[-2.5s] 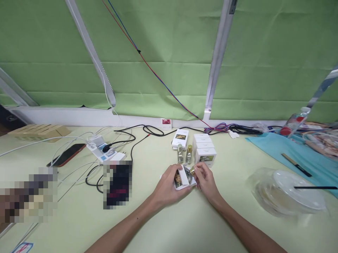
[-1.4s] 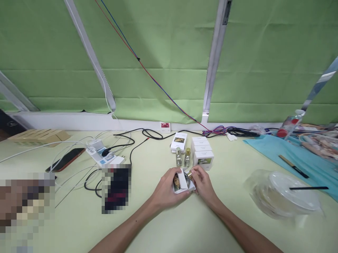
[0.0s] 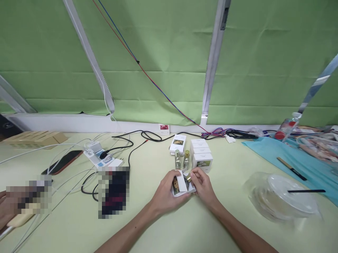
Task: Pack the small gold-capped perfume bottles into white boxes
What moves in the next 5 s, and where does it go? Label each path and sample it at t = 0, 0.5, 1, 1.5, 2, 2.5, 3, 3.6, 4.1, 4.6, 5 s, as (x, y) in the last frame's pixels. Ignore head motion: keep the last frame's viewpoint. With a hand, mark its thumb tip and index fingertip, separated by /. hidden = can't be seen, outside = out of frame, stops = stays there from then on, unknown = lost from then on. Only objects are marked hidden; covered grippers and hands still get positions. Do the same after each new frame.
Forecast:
right hand: (190, 173)/(191, 179) (190, 172)/(191, 179) (190, 173)/(191, 178) (190, 173)/(191, 178) (190, 174)/(193, 179) (191, 173)/(190, 179) (190, 173)/(188, 178) (189, 173)/(186, 178) (188, 175)/(187, 180) stops

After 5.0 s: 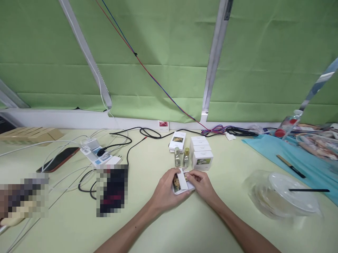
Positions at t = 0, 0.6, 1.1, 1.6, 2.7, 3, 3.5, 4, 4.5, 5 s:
small gold-capped perfume bottle: (186, 178) hidden hidden hidden (182, 174) (181, 174) (179, 176) stops
left hand: (188, 190)/(182, 173) (188, 190)/(182, 174) (188, 188)/(180, 172) (187, 189)/(180, 173) (184, 184)/(174, 171) (183, 184)/(171, 171) (181, 184)/(171, 169) (170, 179)/(171, 167) (172, 177)/(172, 167) (173, 178)/(170, 168)
right hand: (186, 175)/(185, 180) (185, 176)/(184, 182) (185, 177)/(181, 184) (184, 181)/(178, 179) (192, 168)/(189, 166) (190, 171)/(187, 167) (187, 177)/(183, 163) (178, 195)/(180, 165) (178, 195)/(179, 166) (181, 193)/(180, 166)

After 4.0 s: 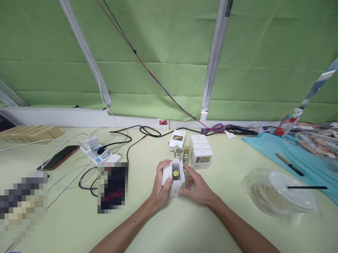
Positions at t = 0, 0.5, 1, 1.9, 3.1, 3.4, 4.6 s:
left hand: (169, 177)/(170, 165) (171, 175)/(171, 165) (172, 175)/(170, 166) (173, 175)/(172, 165) (176, 178)/(171, 163) stops

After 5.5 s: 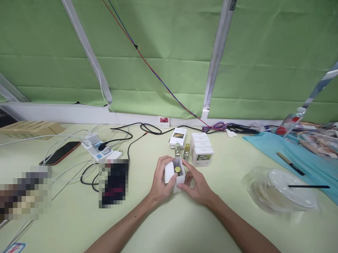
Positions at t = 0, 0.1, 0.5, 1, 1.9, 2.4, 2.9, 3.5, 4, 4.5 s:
left hand: (175, 173)/(175, 162) (177, 174)/(176, 160) (179, 175)/(177, 158) (178, 175)/(177, 158) (179, 184)/(175, 159) (177, 175)/(175, 163) (177, 173)/(175, 162) (175, 173)/(177, 166) (175, 173)/(176, 166) (174, 175)/(167, 155)
right hand: (179, 186)/(181, 161) (179, 185)/(181, 161) (179, 186)/(179, 162) (178, 186)/(178, 164) (178, 185)/(175, 167) (177, 186)/(175, 167) (177, 186)/(175, 166) (177, 187)/(177, 167) (178, 186)/(176, 175) (178, 185)/(175, 176)

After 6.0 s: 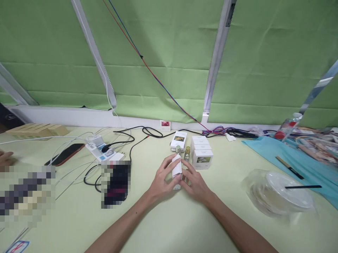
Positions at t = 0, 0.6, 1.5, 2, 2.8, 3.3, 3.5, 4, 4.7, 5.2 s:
left hand: (178, 174)/(182, 159) (177, 173)/(181, 160) (174, 172)/(179, 160) (171, 170)/(176, 159) stops
right hand: (179, 179)/(176, 173) (179, 181)/(176, 172) (178, 180)/(177, 162) (180, 178)/(179, 161) stops

